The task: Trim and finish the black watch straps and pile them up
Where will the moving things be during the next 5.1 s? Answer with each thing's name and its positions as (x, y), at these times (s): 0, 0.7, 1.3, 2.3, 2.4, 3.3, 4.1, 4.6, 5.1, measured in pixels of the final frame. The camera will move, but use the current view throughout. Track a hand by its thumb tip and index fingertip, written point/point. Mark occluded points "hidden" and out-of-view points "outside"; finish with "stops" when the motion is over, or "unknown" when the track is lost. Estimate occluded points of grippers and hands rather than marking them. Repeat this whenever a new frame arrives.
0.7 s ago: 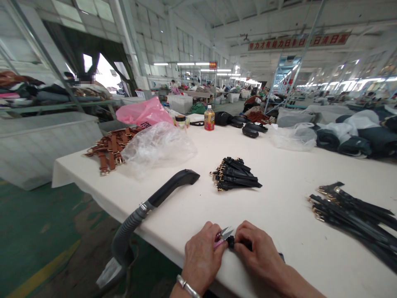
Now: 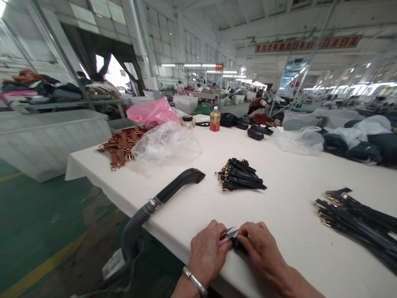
pink-handled thread snips: (227, 236) (222, 245) (225, 244) (229, 239) (226, 237) (226, 245) (229, 251) (231, 255) (225, 251)
black watch strap with buckle: (244, 246) (243, 246) (243, 246) (253, 251) (253, 249) (250, 250) (249, 254) stops
left hand: (229, 242)/(227, 241) (225, 246)/(227, 249) (225, 244)/(226, 251) (231, 248)/(232, 244) (231, 246)/(231, 244) (228, 252)/(228, 252) (233, 259)/(234, 262) (227, 255)/(230, 262) (223, 253)/(223, 260)
right hand: (240, 237)/(242, 244) (239, 233)/(241, 240) (238, 237)/(239, 244) (254, 255)/(250, 250) (254, 255)/(249, 250) (246, 250)/(244, 254) (243, 248)/(242, 254) (243, 246)/(243, 253) (243, 244)/(244, 252)

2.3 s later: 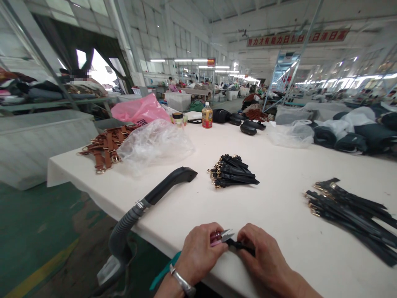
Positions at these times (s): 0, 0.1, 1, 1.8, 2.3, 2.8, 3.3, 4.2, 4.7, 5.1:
pink-handled thread snips: (221, 237) (218, 235) (217, 243) (220, 249) (222, 253) (216, 250) (210, 249) (220, 247) (213, 236) (208, 228)
black watch strap with buckle: (244, 247) (245, 245) (242, 246) (240, 251) (242, 253) (241, 253) (236, 257) (247, 255) (262, 239) (329, 207)
left hand: (223, 245)/(224, 241) (223, 244)/(223, 242) (220, 250)/(220, 250) (224, 258)/(226, 260) (218, 254)/(221, 261) (214, 252)/(215, 259) (211, 250)/(215, 253) (223, 252)/(219, 257) unknown
right hand: (246, 251)/(242, 246) (246, 250)/(241, 246) (238, 246)/(236, 251) (235, 244)/(234, 250) (235, 243)/(235, 249) (235, 241)/(236, 249) (240, 270)/(248, 280) (242, 261)/(237, 255) (259, 246)/(254, 231) (318, 201)/(315, 195)

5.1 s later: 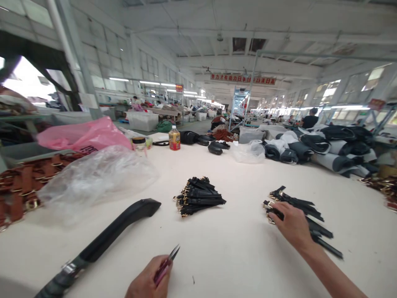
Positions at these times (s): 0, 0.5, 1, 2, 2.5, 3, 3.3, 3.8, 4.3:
pink-handled thread snips: (170, 274) (164, 264) (168, 266) (190, 270) (192, 271) (192, 272) (190, 270) (191, 271) (176, 274)
black watch strap with buckle: hidden (194, 212) (210, 273) (211, 279) (210, 281) (213, 280) (212, 279) (214, 278) (212, 283)
right hand: (271, 211)/(269, 206) (199, 214)/(192, 212) (213, 279)/(206, 277) (208, 287)/(199, 284) (212, 287)/(208, 287) (221, 285)/(217, 282) (210, 288)/(205, 285) (209, 284)/(204, 291) (203, 275)/(205, 283)

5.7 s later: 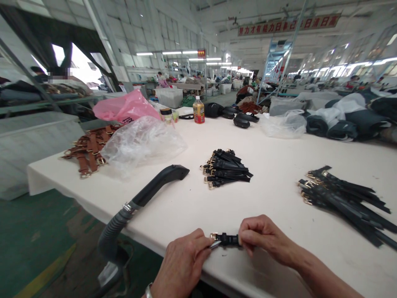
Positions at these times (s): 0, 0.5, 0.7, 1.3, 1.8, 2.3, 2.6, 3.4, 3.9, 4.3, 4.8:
pink-handled thread snips: (212, 246) (219, 245) (224, 247) (202, 234) (207, 242) (208, 244) (199, 254) (207, 256) (209, 255) (212, 254) (217, 251)
black watch strap with buckle: (236, 240) (243, 239) (243, 240) (239, 240) (237, 247) (239, 250) (238, 253) (240, 251) (239, 251) (241, 252) (243, 252)
left hand: (209, 248)/(215, 254) (214, 249)/(221, 250) (221, 249)/(227, 252) (211, 235)/(209, 223) (212, 247)/(213, 243) (211, 248)/(213, 247) (203, 258)/(205, 256) (208, 259)/(211, 267) (209, 256)/(210, 266) (213, 256)/(218, 260) (215, 253)/(220, 262)
right hand: (241, 238)/(244, 253) (245, 247)/(239, 239) (246, 247)/(241, 241) (248, 245)/(239, 242) (229, 252)/(225, 246) (221, 252)/(219, 254) (222, 247)/(221, 254) (222, 248)/(224, 254) (222, 246)/(224, 253) (222, 243)/(226, 249) (222, 243)/(226, 250)

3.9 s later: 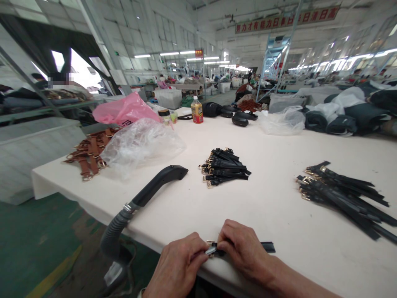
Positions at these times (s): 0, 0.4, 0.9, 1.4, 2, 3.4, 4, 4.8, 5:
pink-handled thread snips: (207, 252) (210, 251) (214, 248) (202, 241) (209, 245) (200, 232) (199, 234) (185, 215) (186, 215)
black watch strap with buckle: (237, 248) (238, 248) (240, 248) (238, 245) (238, 243) (228, 240) (224, 245) (309, 199) (334, 222)
left hand: (207, 253)/(208, 262) (211, 253)/(216, 256) (213, 249)/(218, 258) (210, 241)/(211, 241) (207, 253)/(207, 250) (213, 240)/(212, 245) (212, 245)/(211, 250) (190, 215)/(191, 214) (188, 215)/(191, 215)
right hand: (220, 243)/(222, 249) (220, 240)/(223, 246) (220, 240)/(224, 246) (231, 221)/(239, 231) (247, 259)/(246, 246) (228, 251)/(226, 246) (221, 260)/(221, 251) (304, 201)/(298, 190) (268, 190)/(260, 179)

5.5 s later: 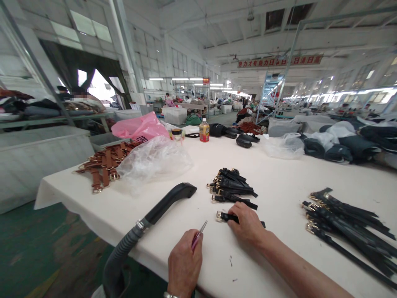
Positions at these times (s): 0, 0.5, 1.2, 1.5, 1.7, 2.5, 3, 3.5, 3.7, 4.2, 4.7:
pink-handled thread snips: (198, 236) (221, 254) (225, 253) (225, 252) (225, 252) (225, 248) (226, 253) (221, 259) (220, 261) (223, 263) (224, 265)
black watch strap with buckle: (237, 219) (249, 249) (251, 249) (251, 249) (251, 249) (252, 251) (248, 254) (245, 260) (248, 261) stops
left hand: (201, 235)/(202, 238) (221, 258)/(224, 256) (222, 254)/(229, 256) (223, 256)/(230, 250) (223, 255)/(229, 253) (224, 250)/(225, 258) (222, 257)/(224, 263) (226, 266)/(227, 263) (223, 264)/(227, 262) (223, 263)/(222, 274) (222, 264)/(225, 275)
right hand: (233, 222)/(231, 218) (244, 254)/(239, 250) (245, 253)/(240, 250) (245, 253)/(240, 250) (245, 253)/(240, 250) (248, 258)/(244, 255) (245, 255)/(241, 261) (245, 261)/(243, 265) (243, 257)/(242, 262) (239, 256)/(239, 260) (239, 251)/(240, 259)

